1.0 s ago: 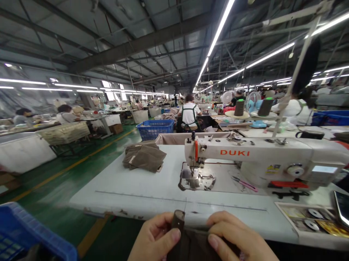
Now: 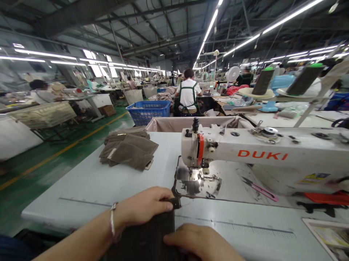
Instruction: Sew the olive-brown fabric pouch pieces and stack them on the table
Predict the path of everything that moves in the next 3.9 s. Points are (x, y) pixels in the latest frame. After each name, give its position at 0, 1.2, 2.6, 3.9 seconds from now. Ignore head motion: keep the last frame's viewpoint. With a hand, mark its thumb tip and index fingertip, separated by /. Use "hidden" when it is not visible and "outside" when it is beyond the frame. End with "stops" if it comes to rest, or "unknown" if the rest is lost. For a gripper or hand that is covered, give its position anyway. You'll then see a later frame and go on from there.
olive-brown fabric pouch: (148, 236) (168, 181) (167, 182) (170, 179)
left hand: (174, 208)/(174, 213) (187, 184)/(192, 183) (187, 183)/(193, 182) (183, 190)/(191, 186)

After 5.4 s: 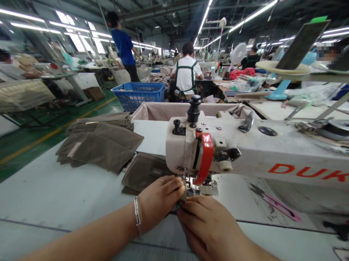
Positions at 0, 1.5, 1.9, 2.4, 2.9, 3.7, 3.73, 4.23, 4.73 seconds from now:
olive-brown fabric pouch: (153, 178) (154, 166) (154, 162) (152, 165) (151, 218) (162, 228) (162, 228) (159, 217) (161, 220)
left hand: (181, 197)/(188, 193) (181, 184)/(185, 188) (180, 178)/(183, 181) (179, 179)/(184, 182) (167, 191)/(177, 181) (171, 200)/(189, 194) (171, 199)/(189, 193) (141, 222)/(132, 189) (128, 236)/(130, 209)
right hand: (187, 225)/(177, 219) (194, 205)/(184, 190) (194, 204)/(185, 188) (194, 204)/(186, 188) (195, 206)/(184, 194) (196, 212)/(185, 205) (196, 212)/(184, 205) (197, 236)/(180, 221) (182, 248)/(176, 251)

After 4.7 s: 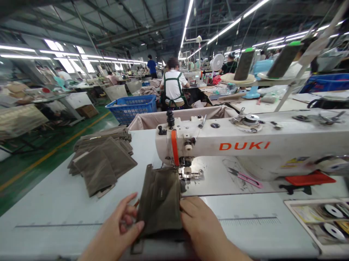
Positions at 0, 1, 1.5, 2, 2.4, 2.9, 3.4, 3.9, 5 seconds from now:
olive-brown fabric pouch: (160, 202) (164, 208) (162, 195) (160, 185) (160, 174) (160, 163) (160, 156) (160, 154) (150, 198)
left hand: (137, 215)/(136, 198) (174, 244)/(184, 241) unknown
right hand: (179, 219)/(174, 221) (196, 254)/(188, 248) unknown

